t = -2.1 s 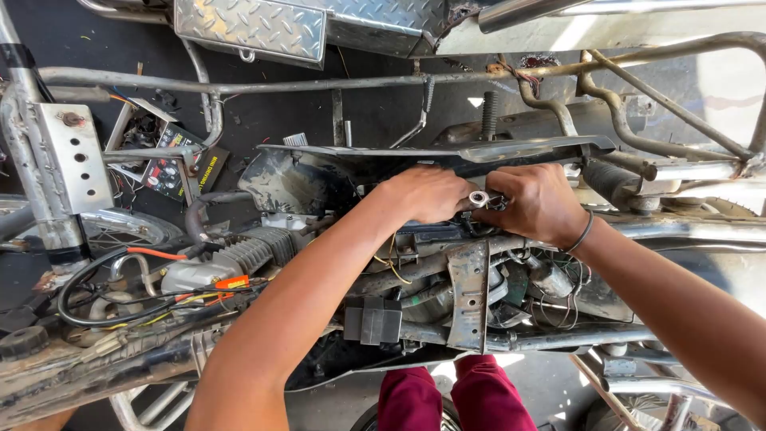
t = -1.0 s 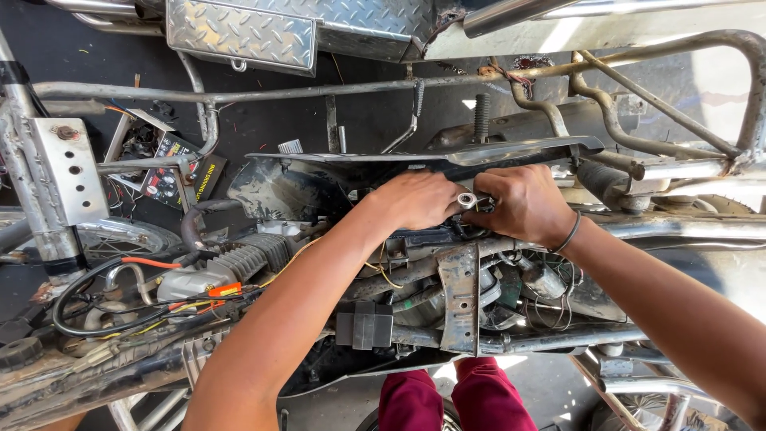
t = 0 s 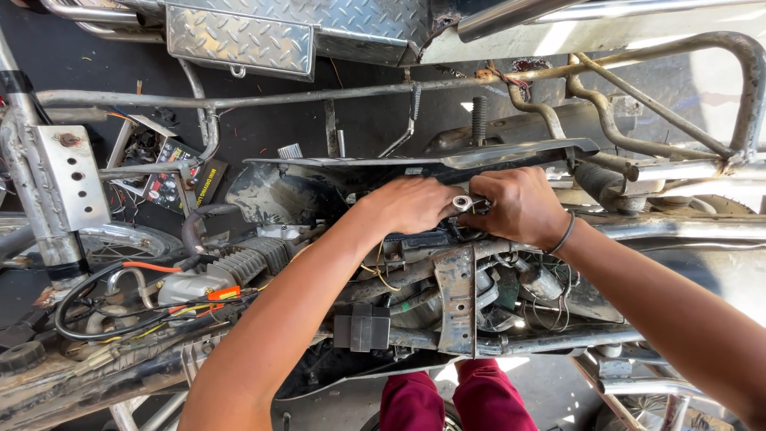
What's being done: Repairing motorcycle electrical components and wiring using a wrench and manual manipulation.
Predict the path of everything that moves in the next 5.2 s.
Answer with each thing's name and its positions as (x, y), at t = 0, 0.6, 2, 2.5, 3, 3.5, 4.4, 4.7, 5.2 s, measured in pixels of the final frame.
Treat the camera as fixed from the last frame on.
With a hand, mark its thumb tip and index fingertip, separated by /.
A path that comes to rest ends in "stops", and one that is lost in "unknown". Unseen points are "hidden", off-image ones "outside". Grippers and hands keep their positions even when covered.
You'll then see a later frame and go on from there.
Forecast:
silver ratchet wrench: (473, 204) (472, 203) (472, 204) (473, 204) (471, 203) (467, 201) (485, 193) (466, 206) (459, 223)
wire bundle with white plastic connector: hidden hidden hidden hidden hidden hidden (449, 200) (432, 209) (425, 209)
left hand: (458, 210)/(447, 219) (457, 210)/(453, 212) (457, 211)/(454, 212) (450, 197)/(456, 203) (446, 216)/(457, 212) (443, 222)/(446, 212) (440, 218)/(445, 211) (434, 218)/(435, 216) (428, 230)/(429, 224)
right hand: (465, 220)/(484, 204) (463, 220)/(485, 203) (463, 220)/(485, 204) (463, 219)/(485, 204) (463, 219)/(483, 203) (462, 222)/(472, 204) (481, 208)/(482, 207) (464, 220)/(457, 215) (476, 203)/(444, 215)

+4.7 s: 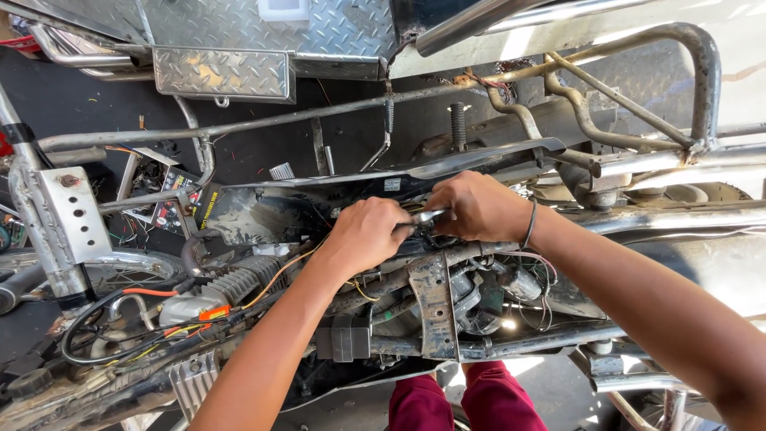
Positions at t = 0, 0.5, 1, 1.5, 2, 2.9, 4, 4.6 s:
silver ratchet wrench: (436, 215) (434, 232) (437, 211) (435, 208) (458, 212) (482, 196) (450, 182) (471, 179)
wire bundle with white plastic connector: (405, 220) (400, 220) (405, 217) (414, 222) (423, 209) (409, 195) (428, 191) (414, 211)
left hand: (407, 229)/(409, 226) (404, 241)/(406, 235) (411, 234)/(406, 227) (412, 222)/(403, 233) (421, 223)/(410, 234) (402, 200)/(404, 193) (420, 199)/(415, 209) (389, 199)/(393, 198)
right hand: (435, 229)/(428, 224) (447, 211)/(420, 225) (444, 217)/(440, 212) (432, 224)/(456, 226) (454, 224)/(468, 227) (477, 221)/(486, 218) (433, 189)/(434, 191) (460, 201)/(465, 202)

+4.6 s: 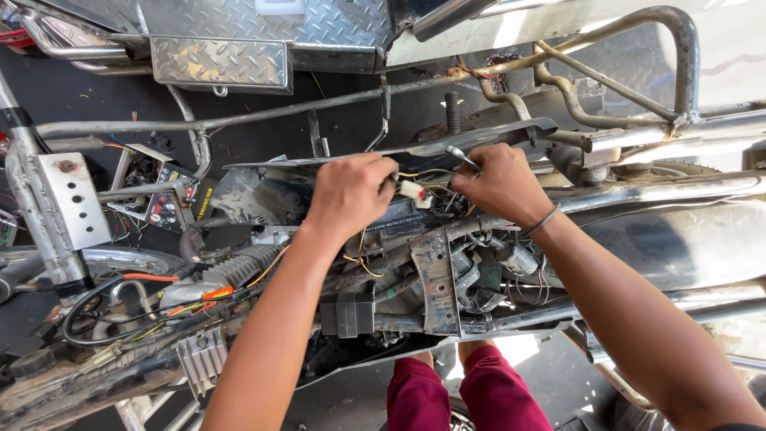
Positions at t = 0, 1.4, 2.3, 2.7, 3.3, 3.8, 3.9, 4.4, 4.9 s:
silver ratchet wrench: (467, 159) (419, 176) (446, 180) (434, 186) (434, 184) (436, 179) (435, 182) (434, 185) (430, 190)
wire bundle with white plastic connector: (413, 192) (378, 186) (377, 198) (380, 192) (386, 197) (396, 191) (401, 191) (409, 189) (399, 185)
left hand: (388, 180)/(392, 179) (366, 190)/(376, 178) (369, 203)/(375, 184) (360, 198)/(376, 176) (401, 207)/(385, 194) (398, 205)/(410, 208) (399, 206)/(408, 211) (409, 211)/(400, 215) (401, 212)/(410, 217)
right hand: (457, 180)/(462, 182) (411, 203)/(409, 194) (445, 190)/(448, 192) (433, 200)/(432, 194) (431, 195)/(428, 191) (435, 199)/(432, 193) stops

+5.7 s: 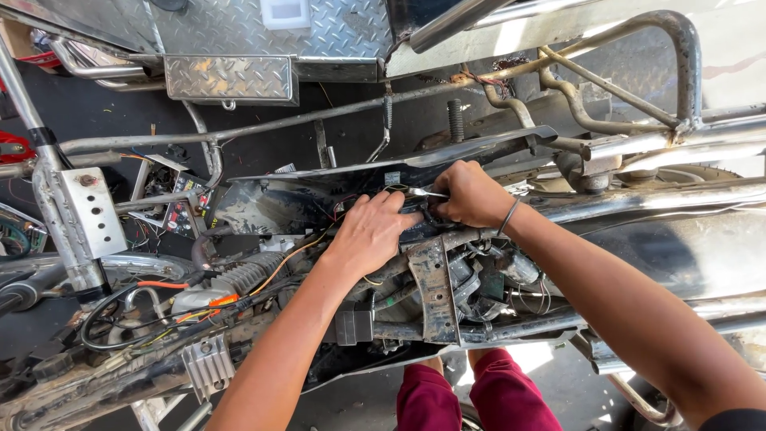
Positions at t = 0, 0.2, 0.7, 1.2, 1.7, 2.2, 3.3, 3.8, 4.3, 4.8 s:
wire bundle with white plastic connector: (396, 193) (397, 193) (409, 191) (414, 197) (429, 195) (412, 199) (415, 203) (424, 200) (373, 197) (358, 194)
left hand: (401, 222)/(411, 227) (401, 222)/(414, 225) (406, 217)/(419, 202) (397, 218)/(418, 207) (433, 225)/(409, 183) (434, 208)/(413, 190) (395, 210)/(408, 203) (417, 216)/(419, 178) (362, 208)/(365, 180) (359, 205)/(356, 191)
right hand: (437, 208)/(435, 204) (438, 210)/(433, 204) (432, 211)/(427, 196) (433, 208)/(433, 191) (438, 207)/(429, 195) (427, 201)/(422, 195) (429, 210)/(435, 196) (432, 209)/(437, 190) stops

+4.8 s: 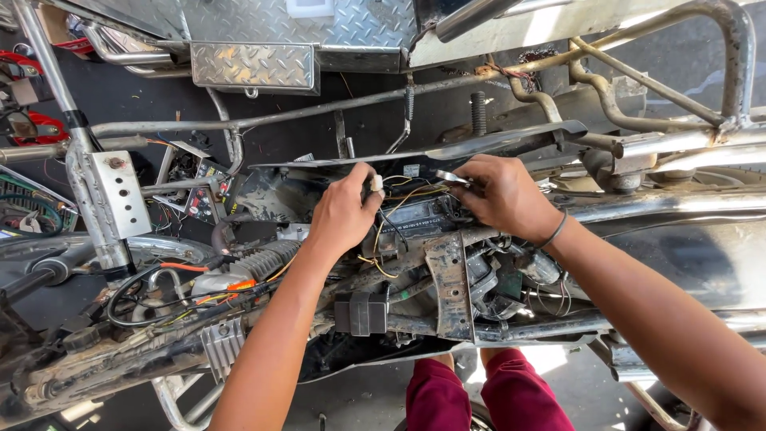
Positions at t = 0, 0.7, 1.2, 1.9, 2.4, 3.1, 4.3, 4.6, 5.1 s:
silver ratchet wrench: (456, 178) (405, 185) (401, 191) (402, 193) (402, 194) (404, 189) (488, 172) stops
wire bundle with white plastic connector: (376, 186) (373, 195) (377, 199) (376, 200) (371, 203) (374, 202) (435, 191) (442, 187) (444, 189)
left hand: (377, 196)/(375, 182) (371, 207)/(370, 191) (365, 190)/(361, 203) (360, 195)/(359, 206) (365, 210)/(363, 211) (372, 199)/(371, 206) (437, 201)/(428, 179) (440, 187)/(435, 179) (446, 188)/(444, 182)
right hand: (457, 187)/(453, 180) (418, 184)/(405, 178) (410, 195)/(406, 186) (410, 196)/(411, 189) (410, 196)/(409, 190) (409, 194)/(411, 188) (481, 181)/(482, 177) (478, 184)/(479, 179) (486, 181)/(486, 177)

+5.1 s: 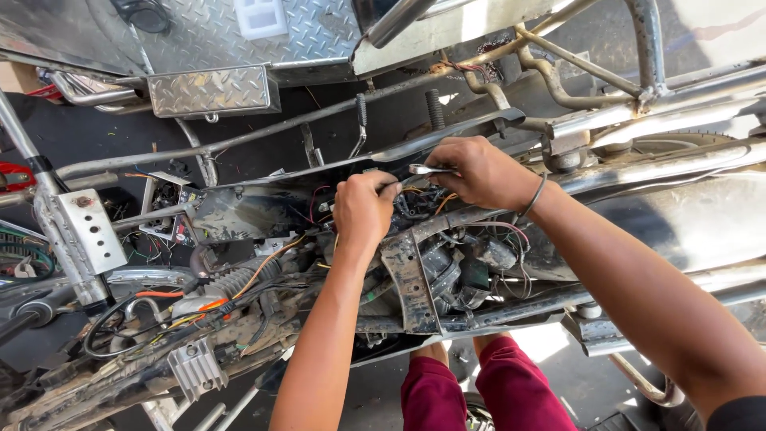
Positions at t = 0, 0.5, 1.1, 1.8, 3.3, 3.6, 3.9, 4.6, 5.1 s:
silver ratchet wrench: (432, 170) (427, 176) (418, 181) (408, 192) (418, 187) (418, 178) (420, 171) (418, 189) (420, 186)
left hand: (399, 187)/(397, 181) (391, 188)/(390, 185) (392, 190)/(390, 185) (392, 191)/(393, 182) (379, 192)/(370, 190) (390, 189)/(397, 198) (398, 189)/(389, 194) (394, 191)/(398, 194) (405, 190)/(397, 192)
right hand: (430, 175)/(430, 172) (426, 183)/(426, 179) (420, 188)/(417, 184) (413, 202)/(407, 193) (415, 204)/(419, 195) (417, 199)/(421, 195) (417, 191)/(419, 192) (416, 205)/(418, 196) (416, 204)/(422, 200)

